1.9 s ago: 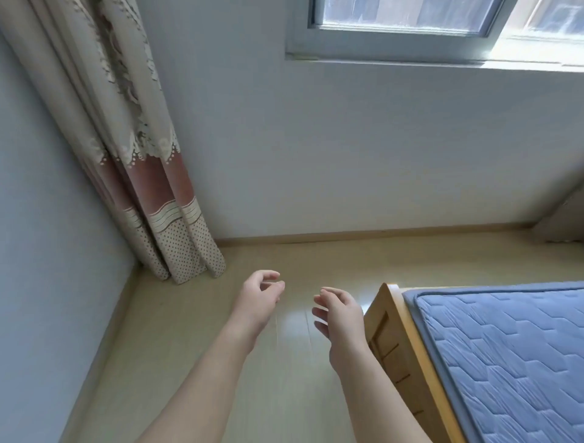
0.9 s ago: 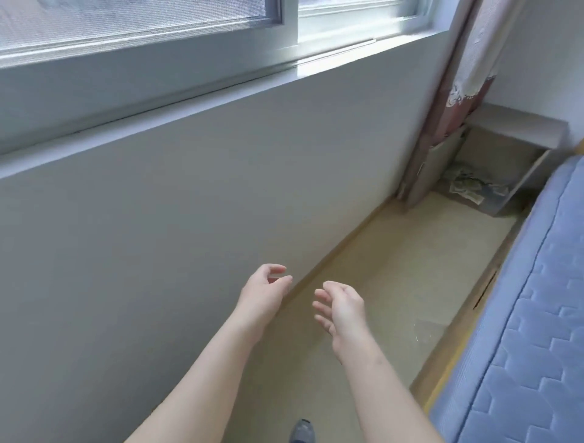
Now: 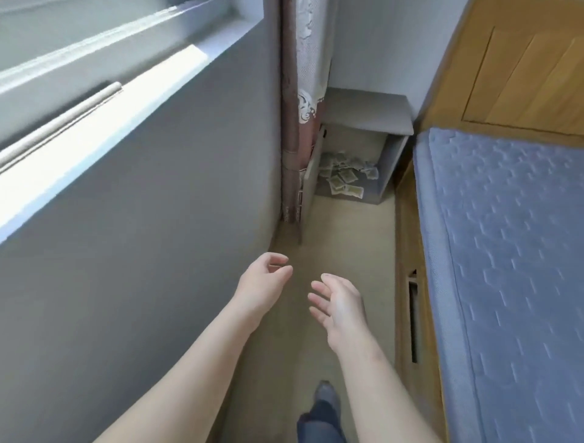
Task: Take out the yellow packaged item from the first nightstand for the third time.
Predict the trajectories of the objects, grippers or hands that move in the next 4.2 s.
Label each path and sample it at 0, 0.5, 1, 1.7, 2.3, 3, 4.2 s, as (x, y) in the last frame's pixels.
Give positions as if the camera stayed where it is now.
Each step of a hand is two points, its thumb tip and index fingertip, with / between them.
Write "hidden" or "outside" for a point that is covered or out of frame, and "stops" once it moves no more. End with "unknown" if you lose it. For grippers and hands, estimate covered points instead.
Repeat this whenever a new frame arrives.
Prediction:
bunch of yellow and white packets: (345, 185) (345, 185) (345, 185) (345, 185) (339, 184) (339, 188) (342, 197)
left hand: (287, 265)/(290, 258) (348, 144)/(349, 141) (361, 116)/(363, 114) (346, 181)/(344, 175) (336, 181)/(330, 174) (339, 185)/(333, 176) (342, 194)/(339, 187)
right hand: (322, 279)/(318, 276) (371, 153)/(370, 148) (380, 123)/(379, 120) (361, 180)/(361, 180) (344, 190)/(346, 179) (342, 189)/(345, 176) (355, 198)/(349, 190)

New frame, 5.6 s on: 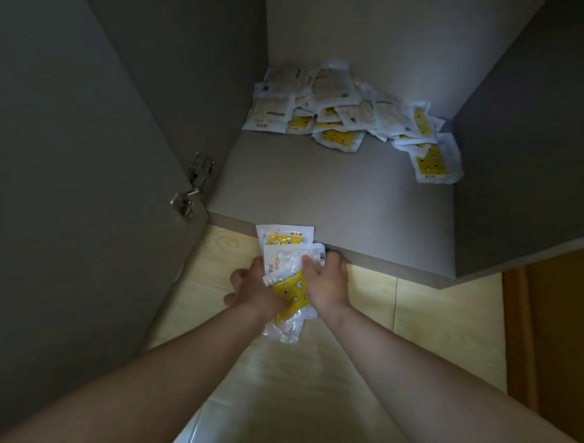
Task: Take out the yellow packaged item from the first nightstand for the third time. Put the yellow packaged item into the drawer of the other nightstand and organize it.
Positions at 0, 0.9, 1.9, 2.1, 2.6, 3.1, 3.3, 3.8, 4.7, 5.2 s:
bunch of yellow and white packets: (290, 283) (303, 289) (306, 388) hidden hidden hidden hidden hidden hidden hidden
left hand: (288, 296)/(270, 259) (301, 283)/(300, 277) (252, 285)/(278, 306) unknown
right hand: (304, 254)/(317, 253) (308, 265)/(305, 264) (333, 259)/(341, 308) unknown

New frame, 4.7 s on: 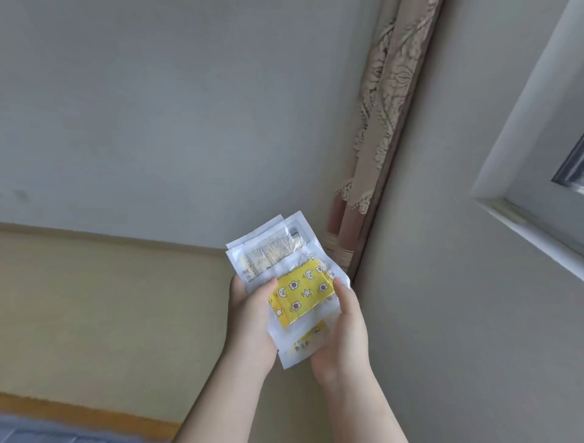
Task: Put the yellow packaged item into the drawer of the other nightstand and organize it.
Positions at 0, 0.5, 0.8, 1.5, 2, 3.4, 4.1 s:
bunch of yellow and white packets: (289, 285) (250, 195) (223, 172) (50, 146) outside outside outside
left hand: (277, 274)/(271, 254) (244, 192)/(240, 181) (219, 167)/(213, 164) (45, 145)/(31, 138) outside outside unknown
right hand: (326, 277)/(311, 267) (268, 189)/(261, 190) (237, 169)/(232, 172) (69, 144)/(63, 145) outside outside outside

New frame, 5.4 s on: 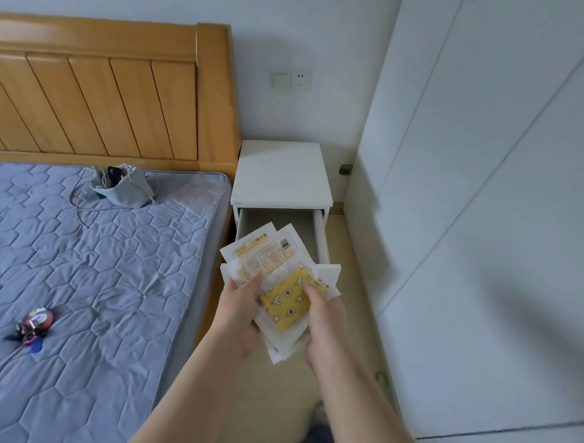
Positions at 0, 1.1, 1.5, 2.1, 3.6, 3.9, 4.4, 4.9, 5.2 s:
bunch of yellow and white packets: (278, 287) (269, 213) (284, 235) (279, 235) (266, 233) (267, 238) (281, 246) (292, 253) (297, 261)
left hand: (262, 274)/(263, 263) (263, 209)/(260, 203) (274, 225)/(278, 225) (271, 231)/(272, 228) (260, 234)/(262, 232) (262, 238)/(264, 237) (276, 240)/(277, 243) (289, 245)/(289, 247) (293, 254)/(291, 257)
right hand: (302, 283)/(301, 277) (279, 213)/(277, 210) (289, 234)/(287, 231) (292, 235)/(292, 233) (298, 265)/(304, 253) (296, 269)/(293, 261) (286, 236)/(288, 240) (299, 251)/(303, 247) (311, 257)/(308, 258)

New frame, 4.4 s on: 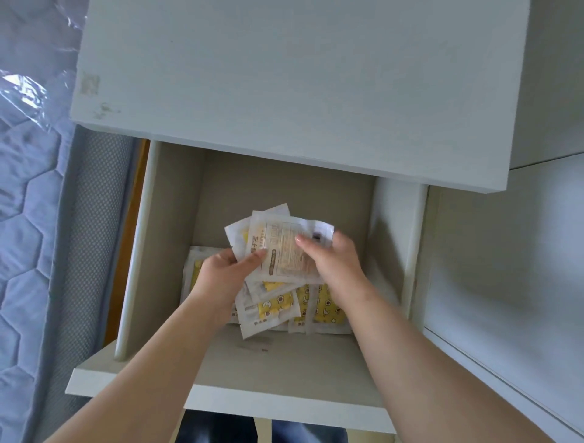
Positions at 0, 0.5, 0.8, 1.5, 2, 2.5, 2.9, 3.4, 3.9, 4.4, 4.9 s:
bunch of yellow and white packets: (276, 265) (303, 281) (312, 289) (309, 299) (318, 301) (321, 299) (311, 298) (302, 299) (300, 297) (300, 299) (295, 299)
left hand: (265, 251)/(266, 251) (299, 257)/(299, 265) (306, 265)/(299, 281) (284, 284)/(275, 285) (311, 300)/(298, 308) (309, 304)/(305, 293) (253, 276)/(265, 245) (299, 280)/(305, 252) (289, 286)/(295, 249) (305, 283)/(309, 253) (282, 283)/(274, 247)
right hand: (296, 233)/(300, 231) (322, 276)/(337, 247) (349, 280)/(341, 274) (347, 290)/(337, 289) (347, 261)/(347, 261) (350, 260)/(342, 243) (347, 284)/(342, 285) (313, 300)/(332, 263) (304, 308)/(325, 260) (318, 300)/(319, 255) (303, 301)/(314, 265)

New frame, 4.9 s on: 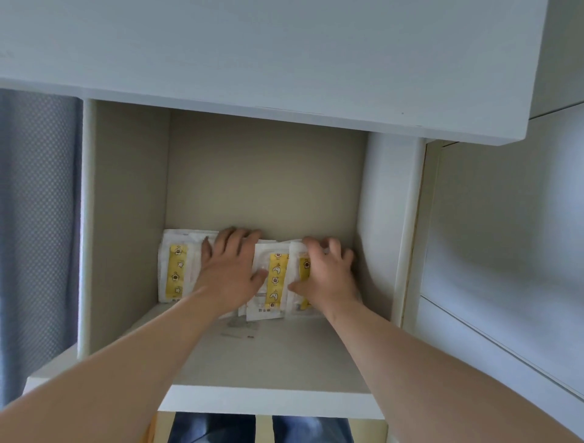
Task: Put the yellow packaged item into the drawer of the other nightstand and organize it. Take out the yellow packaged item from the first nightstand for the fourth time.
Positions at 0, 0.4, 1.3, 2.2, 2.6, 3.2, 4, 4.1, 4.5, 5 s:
bunch of yellow and white packets: (284, 279) (280, 279) (279, 278) (287, 303) (287, 303) hidden hidden hidden hidden hidden
left hand: (267, 263)/(257, 223) (245, 287)/(252, 226) (267, 265)/(259, 212) (216, 321)/(234, 269) outside unknown
right hand: (292, 281)/(302, 240) (291, 286)/(305, 234) (294, 293)/(301, 235) (309, 349)/(339, 290) outside unknown

